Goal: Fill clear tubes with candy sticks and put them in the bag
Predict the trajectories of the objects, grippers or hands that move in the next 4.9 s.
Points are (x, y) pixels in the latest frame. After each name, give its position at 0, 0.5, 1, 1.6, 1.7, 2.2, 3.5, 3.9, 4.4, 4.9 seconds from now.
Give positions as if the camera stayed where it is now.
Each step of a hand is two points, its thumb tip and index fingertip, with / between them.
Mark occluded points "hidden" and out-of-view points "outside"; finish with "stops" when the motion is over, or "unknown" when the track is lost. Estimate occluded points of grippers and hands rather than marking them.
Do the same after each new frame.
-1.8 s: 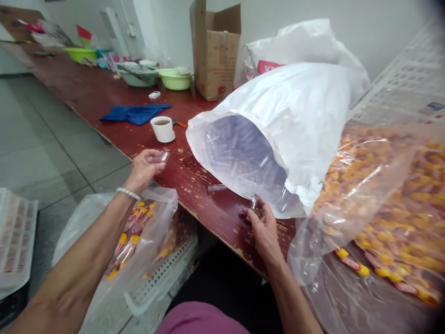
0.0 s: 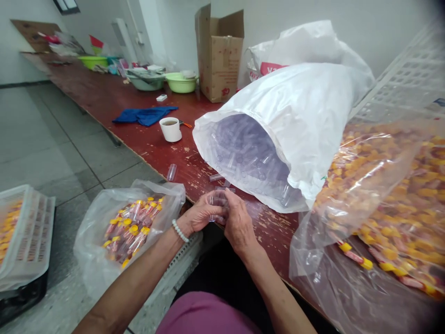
bunch of clear plastic tubes: (218, 206) (84, 187) (173, 197) (260, 233) (266, 242) (286, 246) (289, 250) (282, 239) (297, 253) (294, 256)
candy stick with yellow cap: (360, 260) (360, 260) (360, 260) (360, 260) (360, 260) (360, 260) (300, 254) (296, 244) hidden hidden
candy stick with yellow cap: hidden hidden hidden hidden hidden hidden (363, 248) (350, 242) (348, 279) (307, 260)
left hand: (229, 211)/(230, 195) (102, 184)/(92, 172) (182, 202)/(179, 184) (266, 244)/(267, 223) (273, 251)/(276, 229) (305, 262)/(293, 231) (307, 275)/(295, 242) (303, 263)/(287, 232) (312, 275)/(307, 246) (304, 279)/(303, 248)
right hand: (224, 215)/(225, 194) (151, 177)/(150, 175) (216, 184)/(212, 184) (266, 247)/(279, 214) (272, 252)/(289, 218) (287, 276)/(311, 241) (285, 275)/(301, 251) (343, 242)/(343, 238) (341, 283)/(332, 259) (289, 272)/(301, 253)

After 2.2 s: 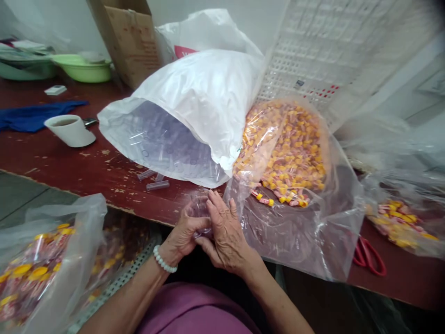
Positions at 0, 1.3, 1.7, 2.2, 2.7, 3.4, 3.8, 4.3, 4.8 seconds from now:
bunch of clear plastic tubes: (200, 213) (212, 216) (205, 209) (216, 215) (214, 219) (203, 215) (219, 233) (223, 236) (217, 237)
candy stick with yellow cap: (267, 201) (222, 215) (217, 209) hidden hidden (214, 213) (229, 229) (232, 240) (227, 233)
candy stick with yellow cap: hidden (256, 193) (256, 193) (226, 218) (216, 217) (201, 214) (215, 225) (219, 235) (213, 228)
candy stick with yellow cap: hidden hidden hidden hidden hidden hidden (238, 201) (231, 213) (221, 218)
left hand: (217, 220)/(211, 200) (224, 229)/(218, 208) (219, 221)/(210, 203) (227, 227)/(223, 207) (222, 233)/(221, 210) (217, 226)/(207, 204) (227, 243)/(226, 217) (231, 259)/(231, 228) (223, 246)/(228, 229)
right hand: (204, 237)/(210, 202) (213, 237)/(219, 213) (254, 195)/(255, 191) (233, 223)/(222, 209) (212, 233)/(215, 214) (253, 186)/(250, 183) (243, 200)/(243, 197) (233, 217)/(232, 212) (228, 261)/(221, 213)

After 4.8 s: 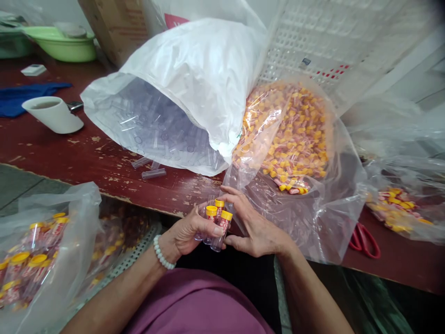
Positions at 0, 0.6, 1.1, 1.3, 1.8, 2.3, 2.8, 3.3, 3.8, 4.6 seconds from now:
bunch of clear plastic tubes: (215, 225) (215, 222) (212, 214) (199, 202) (211, 207) (225, 217) (217, 206) (216, 209) (219, 210) (215, 210)
candy stick with yellow cap: (225, 221) (224, 215) (220, 209) (206, 198) (222, 211) hidden hidden hidden hidden hidden
candy stick with yellow cap: (211, 215) (211, 211) (209, 204) (195, 196) (212, 211) hidden hidden hidden hidden hidden
candy stick with yellow cap: (219, 206) (218, 203) (216, 197) (200, 189) (214, 199) hidden hidden hidden hidden hidden
candy stick with yellow cap: hidden hidden hidden hidden (276, 187) (227, 204) (214, 197) (213, 199) (215, 200) (211, 201)
left hand: (222, 233)/(227, 216) (224, 226)/(227, 211) (222, 219)/(223, 205) (211, 208)/(208, 198) (225, 223)/(215, 201) (222, 234)/(225, 219) (224, 224)/(222, 207) (226, 227)/(220, 208) (228, 226)/(224, 208) (223, 228)/(219, 211)
right hand: (227, 248)/(219, 201) (215, 229)/(217, 200) (211, 237)/(219, 201) (252, 201)/(256, 187) (267, 186)/(267, 185) (234, 210)/(233, 192) (241, 203)/(237, 191) (276, 179)/(281, 173) (263, 178)/(262, 176) (258, 186)/(254, 182)

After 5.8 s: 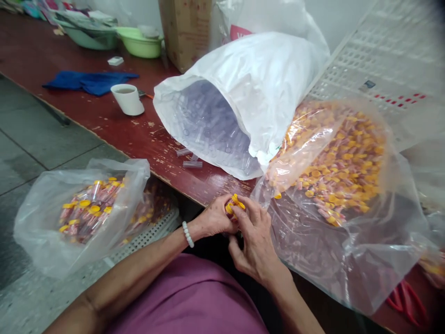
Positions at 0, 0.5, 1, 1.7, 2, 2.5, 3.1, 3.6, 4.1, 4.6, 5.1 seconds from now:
bunch of clear plastic tubes: (234, 206) (223, 203) (132, 193) (75, 201) hidden hidden hidden hidden hidden hidden hidden
bunch of clear plastic tubes: (190, 159) (190, 159) (190, 159) (190, 159) (190, 159) (188, 160) (202, 172) (206, 177) (207, 186) (208, 187) (199, 187)
left hand: (240, 230)/(242, 209) (228, 224)/(233, 208) (142, 203)/(134, 193) (71, 191)/(59, 188) (107, 170)/(107, 162) (177, 157)/(182, 154) (199, 156)/(193, 155) (203, 178)/(208, 170) (201, 177)/(210, 170) (212, 183)/(208, 181) (204, 185)/(210, 177)
right hand: (238, 239)/(229, 210) (210, 230)/(227, 190) (146, 216)/(150, 178) (155, 213)/(149, 200) (181, 195)/(176, 185) (200, 171)/(194, 163) (212, 177)/(211, 169) (208, 179)/(211, 166) (216, 178)/(217, 177) (215, 183)/(217, 178) (224, 161)/(219, 159)

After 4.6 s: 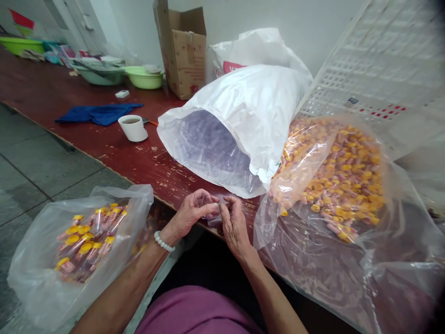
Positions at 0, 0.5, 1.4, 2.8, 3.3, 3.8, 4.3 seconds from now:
bunch of clear plastic tubes: (214, 210) (204, 210) (208, 201) (243, 233) (236, 211) (241, 225) (247, 230)
candy stick with yellow cap: hidden hidden hidden (264, 236) (256, 221) (255, 217) (252, 228)
left hand: (218, 207)/(214, 204) (210, 208)/(215, 199) (220, 215)/(215, 189) (254, 247)/(256, 228) (248, 223)/(243, 205) (244, 241)/(250, 223) (250, 246)/(256, 229)
right hand: (221, 205)/(222, 199) (227, 181)/(223, 179) (209, 202)/(209, 192) (272, 236)/(268, 219) (256, 224)/(253, 211) (259, 218)/(257, 214) (269, 247)/(254, 227)

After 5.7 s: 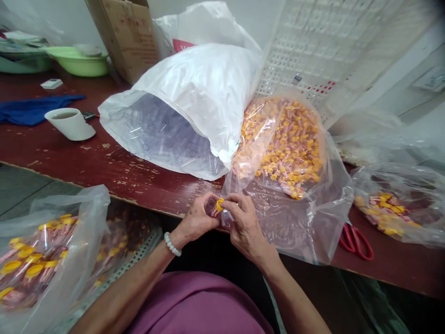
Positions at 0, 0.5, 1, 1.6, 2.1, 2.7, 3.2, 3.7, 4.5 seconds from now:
bunch of clear plastic tubes: (214, 206) (217, 209) (207, 202) (205, 204) (237, 226) (217, 217) (226, 224) (223, 218) (229, 226)
candy stick with yellow cap: (219, 205) (217, 203) (206, 196) (204, 198) (237, 225) (220, 216) hidden hidden hidden
candy stick with yellow cap: hidden hidden hidden hidden hidden (274, 192) (231, 217) (223, 212) hidden
left hand: (217, 220)/(222, 205) (221, 221)/(223, 209) (217, 213)/(215, 203) (214, 214)/(211, 201) (245, 245)/(241, 221) (226, 231)/(224, 214) (220, 238)/(229, 225) (222, 236)/(227, 224) (224, 238)/(231, 227)
right hand: (237, 221)/(219, 205) (220, 227)/(218, 198) (234, 204)/(239, 185) (284, 175)/(284, 169) (260, 175)/(260, 171) (268, 191)/(274, 184) (240, 222)/(229, 207) (252, 220)/(238, 207) (241, 229)/(229, 215)

